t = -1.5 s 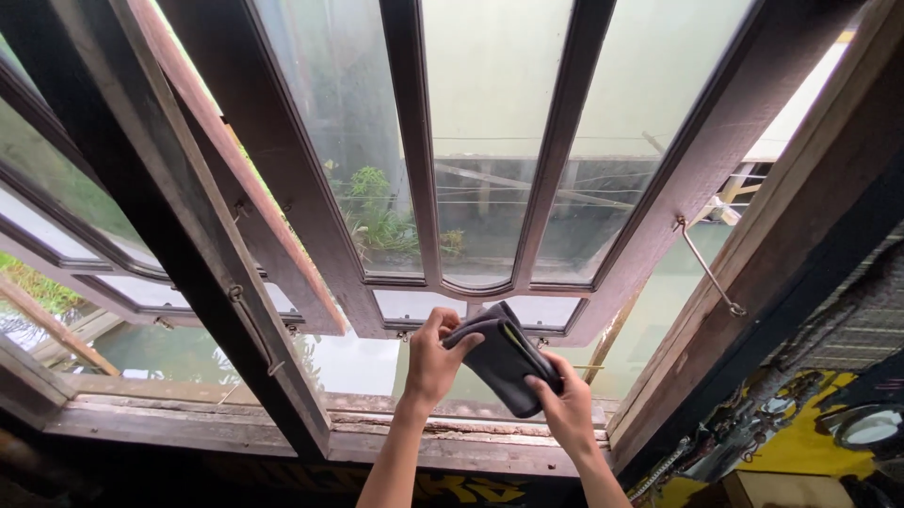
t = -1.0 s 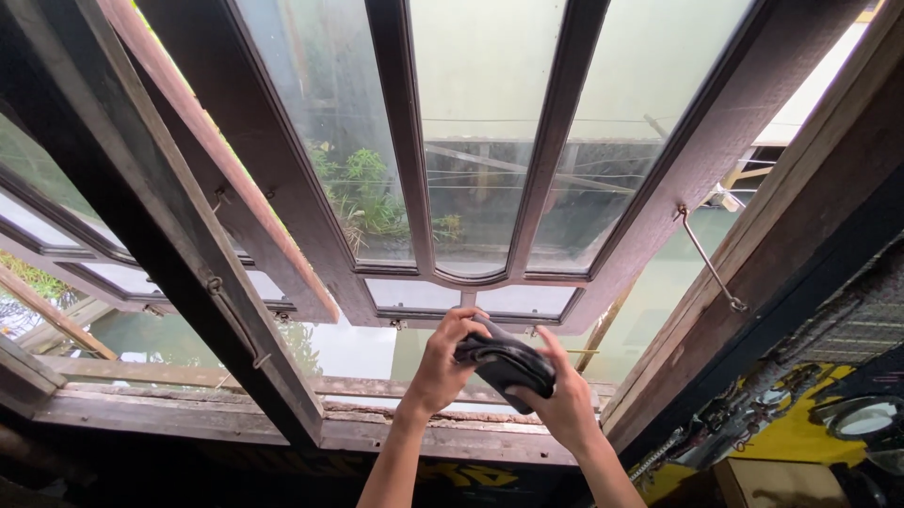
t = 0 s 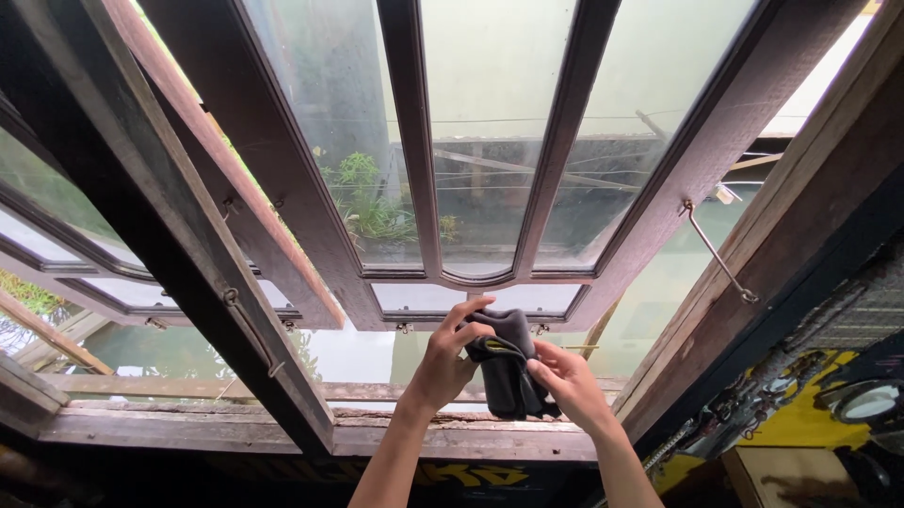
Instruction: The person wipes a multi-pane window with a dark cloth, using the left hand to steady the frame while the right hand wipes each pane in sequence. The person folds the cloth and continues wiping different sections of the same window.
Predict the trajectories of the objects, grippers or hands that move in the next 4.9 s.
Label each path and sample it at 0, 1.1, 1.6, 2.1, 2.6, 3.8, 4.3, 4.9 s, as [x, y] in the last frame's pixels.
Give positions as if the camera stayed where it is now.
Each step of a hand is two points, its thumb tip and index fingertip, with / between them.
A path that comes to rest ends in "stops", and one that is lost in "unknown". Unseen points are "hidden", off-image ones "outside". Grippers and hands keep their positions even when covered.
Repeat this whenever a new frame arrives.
dark gray cloth with yellow-green tag: [507, 363] [482, 331] [492, 328] [490, 314] [473, 324] [527, 2] [491, 1] [526, 9]
left hand: [490, 342]/[494, 340] [448, 329]/[448, 317] [458, 325]/[450, 311] [462, 324]/[462, 290] [475, 309]/[476, 282] outside [304, 1]/outside outside
right hand: [527, 360]/[515, 338] [508, 343]/[504, 318] [518, 331]/[513, 303] [513, 317]/[508, 288] [468, 338]/[490, 307] [533, 25]/outside [508, 43]/outside [547, 48]/outside

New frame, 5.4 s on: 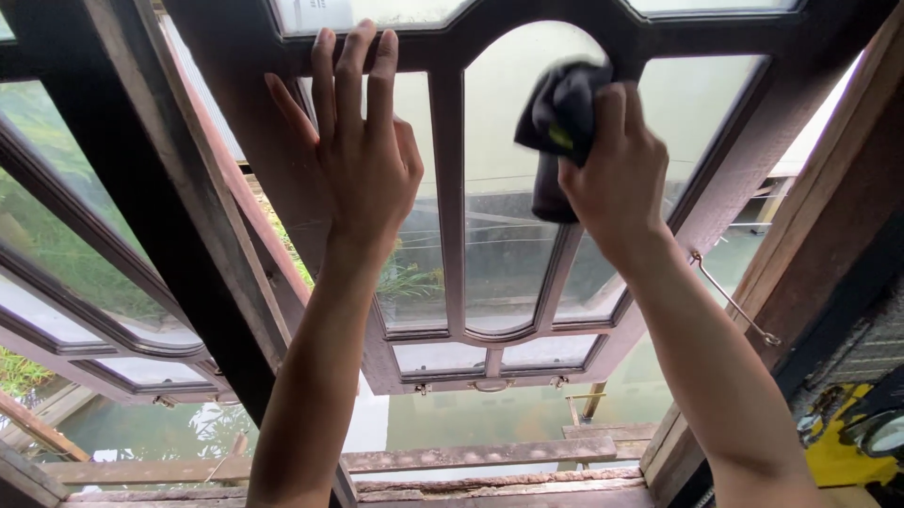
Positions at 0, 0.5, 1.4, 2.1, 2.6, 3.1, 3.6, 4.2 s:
dark gray cloth with yellow-green tag: [559, 130] [548, 162] [494, 135] [488, 263] [517, 122] [485, 287] [514, 123] [542, 171]
right hand: [574, 153]/[587, 123] [564, 180]/[571, 154] [517, 162]/[515, 110] [508, 253]/[501, 244] [542, 151]/[540, 94] [503, 286]/[496, 267] [530, 143]/[537, 84] [561, 173]/[573, 162]

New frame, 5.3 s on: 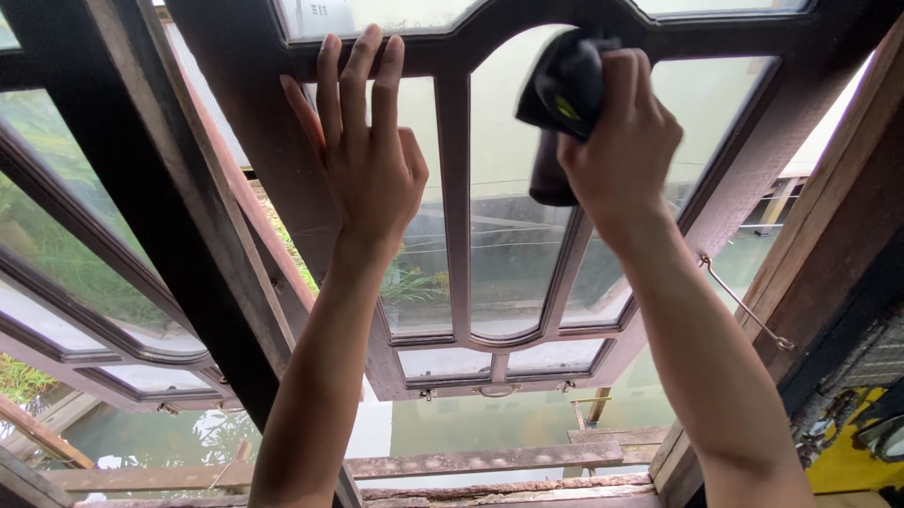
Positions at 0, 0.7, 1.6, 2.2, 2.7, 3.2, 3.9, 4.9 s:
dark gray cloth with yellow-green tag: [561, 104] [478, 134] [561, 109] [539, 103] [518, 117] [486, 268] [484, 351] [483, 370]
left hand: [376, 126]/[395, 43] [378, 123]/[391, 43] [380, 125]/[398, 42] [383, 129]/[399, 41] [381, 130]/[401, 42] [407, 236]/[414, 200] [377, 309]/[315, 310] [392, 325]/[322, 322]
right hand: [578, 133]/[593, 93] [502, 165]/[508, 113] [571, 128]/[590, 74] [549, 123]/[579, 68] [546, 144]/[555, 89] [497, 273]/[497, 243] [494, 355]/[487, 333] [496, 365]/[500, 346]

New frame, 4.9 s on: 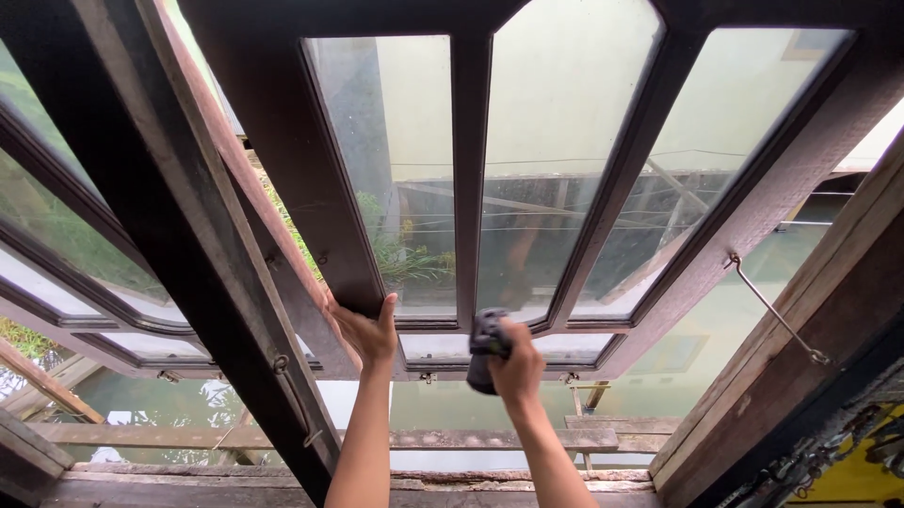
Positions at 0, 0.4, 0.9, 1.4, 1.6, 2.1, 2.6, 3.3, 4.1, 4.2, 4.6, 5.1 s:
dark gray cloth with yellow-green tag: [487, 347] [501, 354] [519, 333] [507, 342] [490, 352] [531, 298] [512, 279] [505, 274] [514, 289] [549, 222] [517, 323] [579, 131]
left hand: [398, 296]/[329, 290] [397, 296]/[333, 292] [450, 326]/[452, 302] [452, 351]/[452, 324] [446, 353]/[451, 325] [440, 355]/[449, 326] [436, 340]/[449, 316] [446, 310]/[460, 283] [437, 314]/[460, 285] [437, 314]/[460, 285] [436, 314]/[459, 285] [454, 223]/[481, 185]
right hand: [501, 342]/[506, 324] [507, 348]/[515, 325] [528, 337]/[536, 313] [513, 343]/[518, 318] [497, 352]/[498, 324] [542, 309]/[549, 280] [530, 282]/[524, 266] [523, 281]/[514, 255] [538, 279]/[525, 273] [570, 217]/[565, 208] [539, 316]/[526, 308] [594, 158]/[611, 110]

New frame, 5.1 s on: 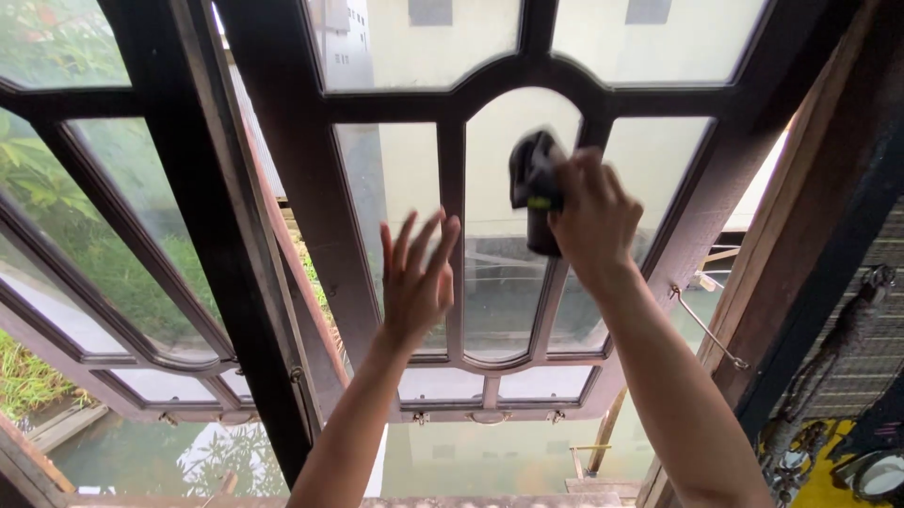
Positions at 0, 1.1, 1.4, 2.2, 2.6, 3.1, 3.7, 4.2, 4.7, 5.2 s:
dark gray cloth with yellow-green tag: [537, 185] [498, 164] [511, 147] [493, 157] [537, 197] [488, 230] [535, 156] [521, 152] [526, 142] [504, 210]
left hand: [441, 257]/[460, 224] [426, 137]/[446, 88] [421, 136]/[443, 88] [422, 140]/[446, 89] [411, 140]/[445, 90] [422, 136]/[451, 88] [413, 138]/[447, 89] stops
right hand: [551, 205]/[557, 169] [520, 173]/[510, 129] [535, 153]/[529, 103] [522, 166]/[503, 119] [554, 195]/[564, 173] [521, 233]/[504, 207] [549, 167]/[542, 125] [542, 170]/[529, 120] [548, 156]/[537, 113] [536, 206]/[522, 179]

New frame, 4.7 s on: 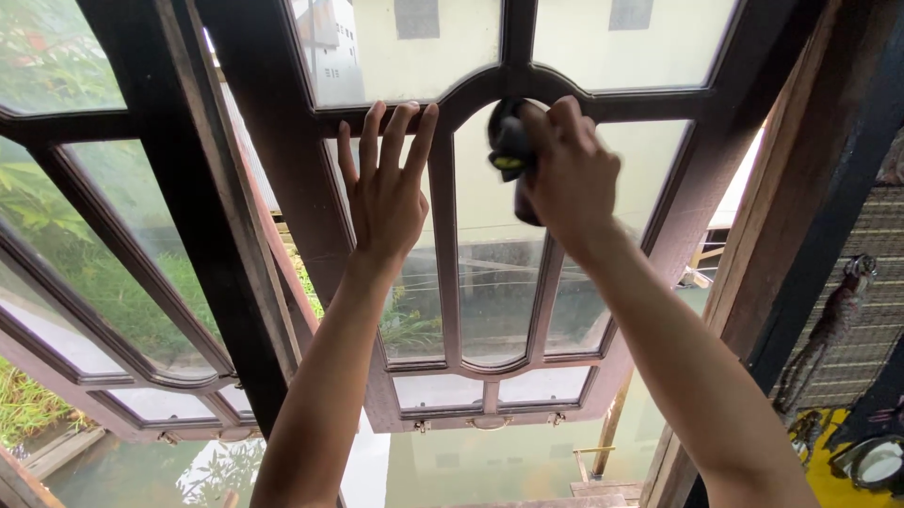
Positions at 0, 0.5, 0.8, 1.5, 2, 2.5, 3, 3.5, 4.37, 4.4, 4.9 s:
dark gray cloth with yellow-green tag: [513, 152] [495, 220] [521, 198] [522, 157] [482, 271] [476, 277] [489, 396] [519, 440] [527, 444] [527, 445] [519, 447]
left hand: [402, 154]/[433, 107] [401, 152]/[434, 106] [397, 149]/[434, 103] [400, 146]/[432, 107] [396, 151]/[437, 105] [396, 156]/[437, 107] [419, 213]/[442, 162] [503, 418]/[494, 390] [504, 412]/[508, 407] [503, 412]/[508, 408] [493, 419]/[494, 409]
right hand: [535, 165]/[522, 124] [526, 215]/[511, 188] [539, 200]/[544, 173] [543, 163]/[533, 137] [494, 256]/[492, 246] [482, 275]/[486, 258] [498, 385]/[490, 371] [506, 434]/[523, 400] [551, 443]/[564, 416] [545, 454]/[561, 416] [545, 462]/[547, 448]

